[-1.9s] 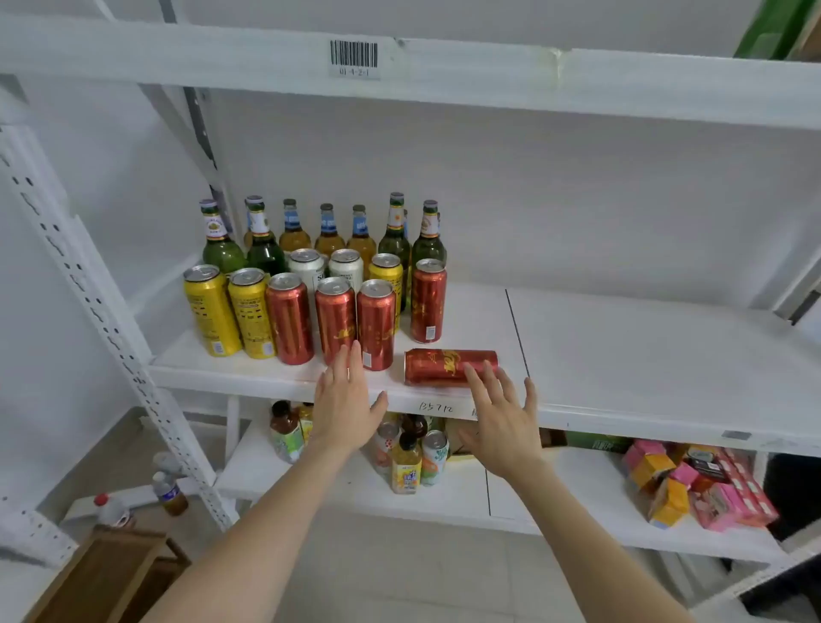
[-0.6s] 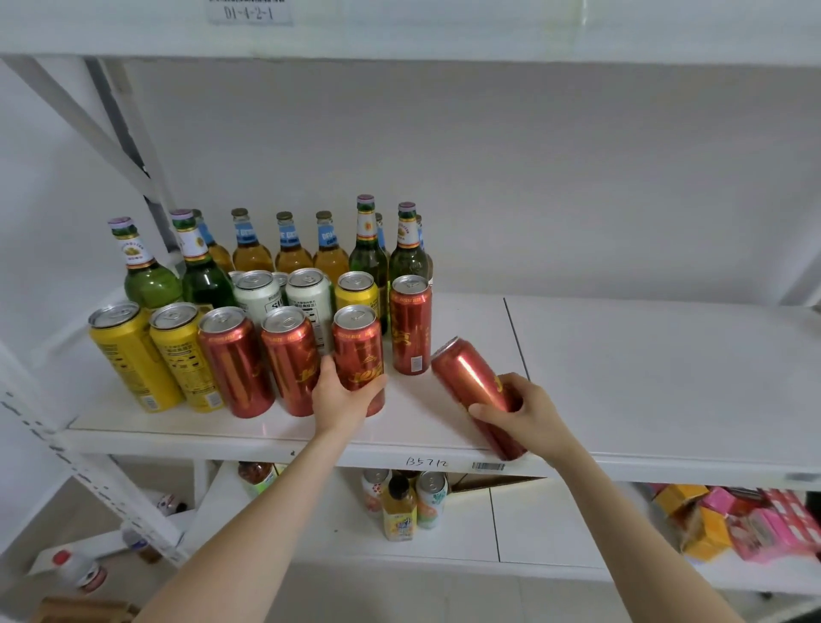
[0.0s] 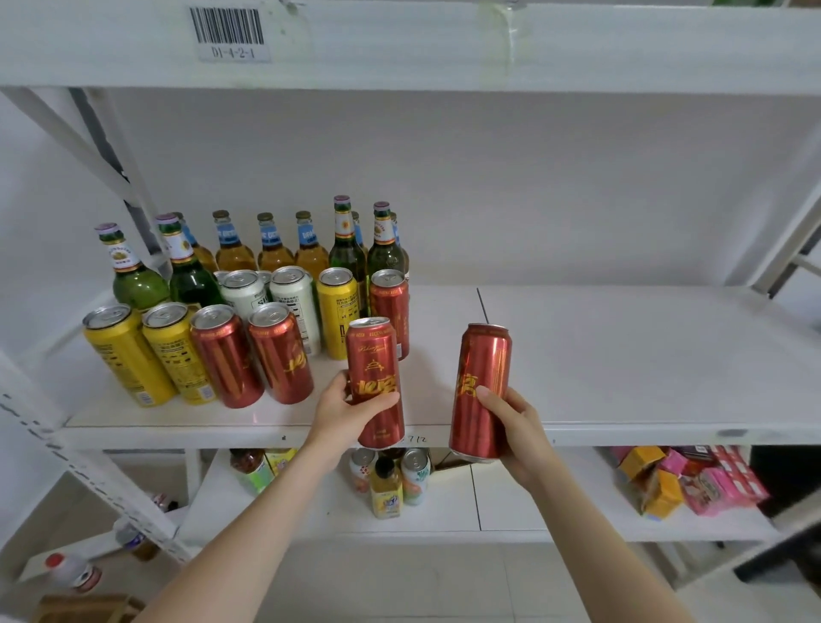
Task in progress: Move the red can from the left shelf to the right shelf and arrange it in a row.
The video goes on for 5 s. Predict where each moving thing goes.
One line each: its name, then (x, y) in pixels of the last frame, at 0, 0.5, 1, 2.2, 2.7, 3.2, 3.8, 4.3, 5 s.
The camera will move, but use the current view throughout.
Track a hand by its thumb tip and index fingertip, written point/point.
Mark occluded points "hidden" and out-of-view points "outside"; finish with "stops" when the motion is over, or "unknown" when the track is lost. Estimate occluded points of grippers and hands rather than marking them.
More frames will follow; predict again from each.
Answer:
red can: (481, 392) (605, 415) (743, 404) outside outside (776, 273) (771, 274) (768, 261) (768, 261)
red can: (375, 383) (499, 410) (656, 394) outside (782, 291) (746, 284) (730, 286) (786, 304) (811, 301)
left hand: (396, 395)/(375, 373) (524, 422)/(486, 394) (678, 406)/(638, 378) outside/(813, 321) (810, 308)/(761, 286) (774, 299)/(728, 278) (744, 323)/(711, 296) (775, 347)/(750, 317) (802, 340)/(779, 314)
right hand: (471, 394)/(472, 383) (594, 420)/(589, 400) (725, 405)/(722, 390) outside (820, 286)/(820, 275) (771, 280)/(776, 265) (779, 283)/(779, 273) (813, 313)/(807, 296) outside/(818, 287)

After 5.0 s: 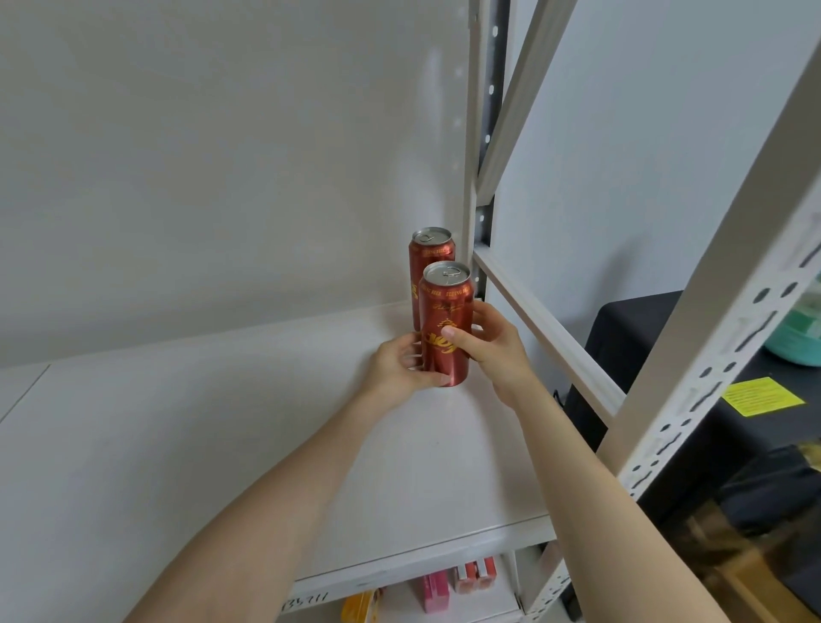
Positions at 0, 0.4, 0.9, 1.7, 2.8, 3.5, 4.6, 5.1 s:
red can: (445, 324) (444, 308) stops
left hand: (447, 382)/(431, 342) (446, 363)/(429, 337) (439, 362)/(423, 332) (329, 476)/(321, 430) outside outside outside outside
right hand: (442, 329)/(453, 302) (442, 314)/(452, 290) (445, 312)/(455, 290) (450, 465)/(480, 416) outside outside outside outside

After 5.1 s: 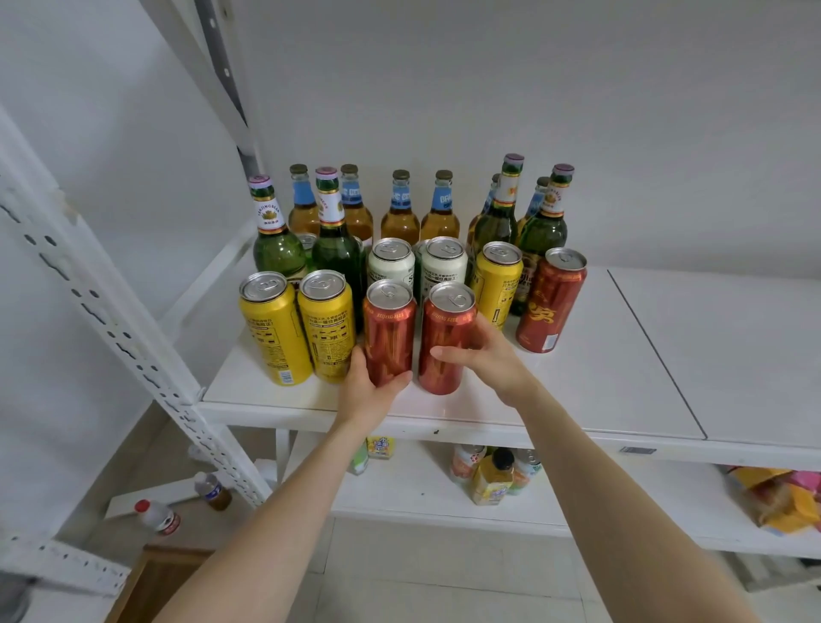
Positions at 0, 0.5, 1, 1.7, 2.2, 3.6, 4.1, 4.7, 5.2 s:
red can: (389, 333) (382, 357) (344, 415) (499, 474) (749, 498) outside outside outside outside
red can: (446, 338) (466, 361) (475, 429) (650, 490) outside outside outside outside outside
left hand: (412, 373)/(380, 341) (411, 399)/(378, 352) (378, 463)/(355, 412) (535, 534)/(487, 458) (792, 568)/(707, 484) outside outside outside outside
right hand: (431, 354)/(442, 313) (454, 360)/(460, 336) (458, 410)/(466, 388) (633, 465)/(630, 434) outside outside outside outside outside

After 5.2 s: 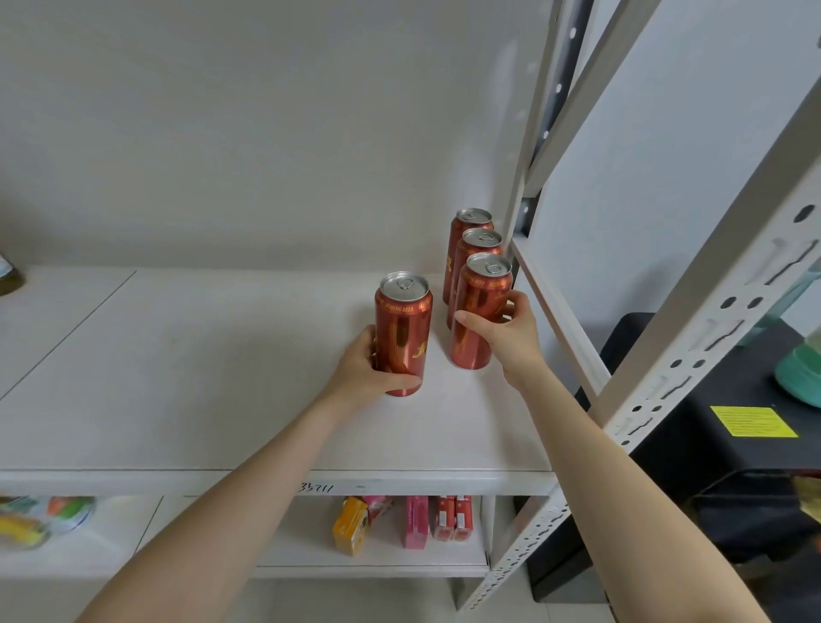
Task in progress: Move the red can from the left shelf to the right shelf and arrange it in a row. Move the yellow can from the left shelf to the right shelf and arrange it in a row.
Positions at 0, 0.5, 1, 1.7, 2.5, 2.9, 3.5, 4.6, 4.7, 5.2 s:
red can: (403, 334) (406, 335) (458, 366) (488, 347) (491, 348) (491, 346) (491, 346) (491, 346) (491, 346) hidden
left hand: (419, 384)/(401, 333) (403, 394)/(394, 350) (447, 425)/(440, 373) (476, 403)/(467, 365) (445, 401)/(431, 362) (365, 406)/(357, 356) (213, 509)/(214, 429) outside outside outside
right hand: (456, 310)/(493, 288) (455, 346)/(489, 335) (461, 371)/(474, 341) (494, 347)/(510, 323) (497, 347)/(528, 331) (440, 405)/(497, 365) (300, 517)/(354, 447) outside outside outside

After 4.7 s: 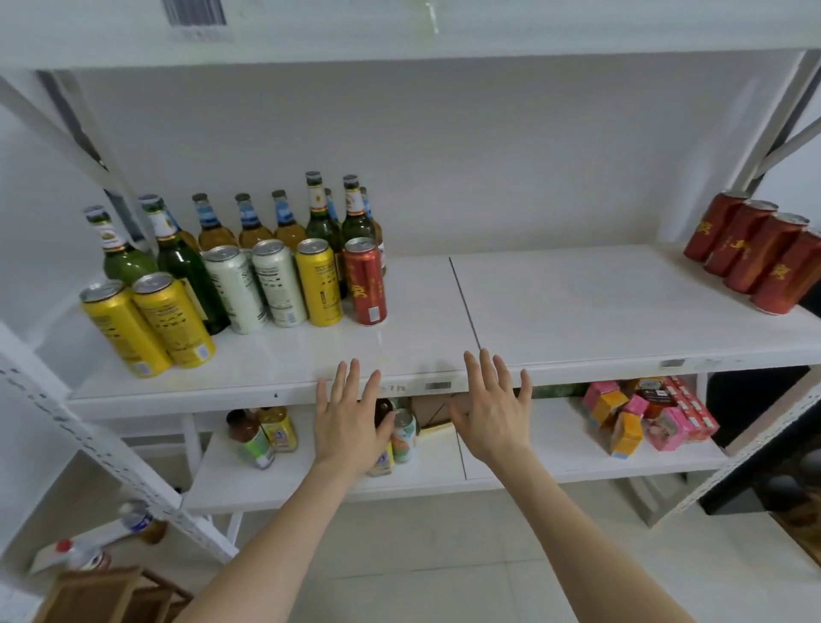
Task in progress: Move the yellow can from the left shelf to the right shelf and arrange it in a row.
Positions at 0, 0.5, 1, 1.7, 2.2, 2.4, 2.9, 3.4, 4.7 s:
yellow can: (126, 329) (126, 329) (126, 329) (140, 329) (128, 335) (120, 348) (59, 398) (130, 403) (577, 333)
yellow can: (173, 320) (173, 320) (173, 320) (166, 317) (152, 321) (138, 338) (80, 395) (165, 410) (692, 330)
left hand: (393, 405)/(375, 364) (241, 390)/(231, 352) (106, 400)/(100, 363) (158, 357)/(149, 331) (153, 363)/(141, 332) (137, 374)/(140, 346) (69, 418)/(102, 386) (143, 428)/(164, 388) (597, 350)/(569, 325)
right hand: (450, 392)/(471, 350) (291, 373)/(318, 334) (180, 370)/(214, 330) (167, 332)/(192, 308) (159, 327)/(187, 308) (157, 333)/(179, 320) (125, 374)/(160, 362) (219, 383)/(241, 370) (644, 326)/(644, 322)

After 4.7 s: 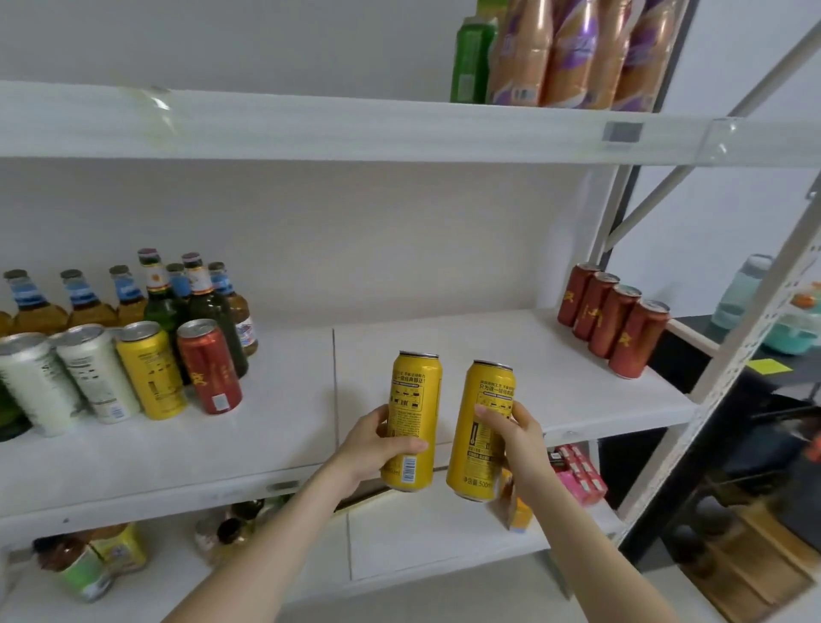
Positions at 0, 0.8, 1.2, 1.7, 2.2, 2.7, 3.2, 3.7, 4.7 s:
yellow can: (410, 421) (556, 355) (551, 324) (536, 309) (531, 311) (528, 314) (578, 322) (580, 316) (577, 309)
yellow can: (481, 430) (612, 359) (586, 320) (562, 301) (557, 298) (561, 287) stops
left hand: (428, 441)/(414, 409) (565, 379)/(536, 360) (559, 347)/(533, 331) (544, 330)/(520, 313) (536, 336)/(516, 314) (524, 352)/(509, 331) (561, 365)/(548, 341) (563, 359)/(556, 338) (543, 358)/(526, 341)
right hand: (474, 412)/(478, 405) (593, 353)/(588, 349) (570, 319)/(567, 313) (545, 302)/(552, 291) (541, 303)/(548, 289) (557, 326)/(564, 317) (572, 326)/(571, 314) (571, 318)/(571, 306) (569, 324)/(571, 319)

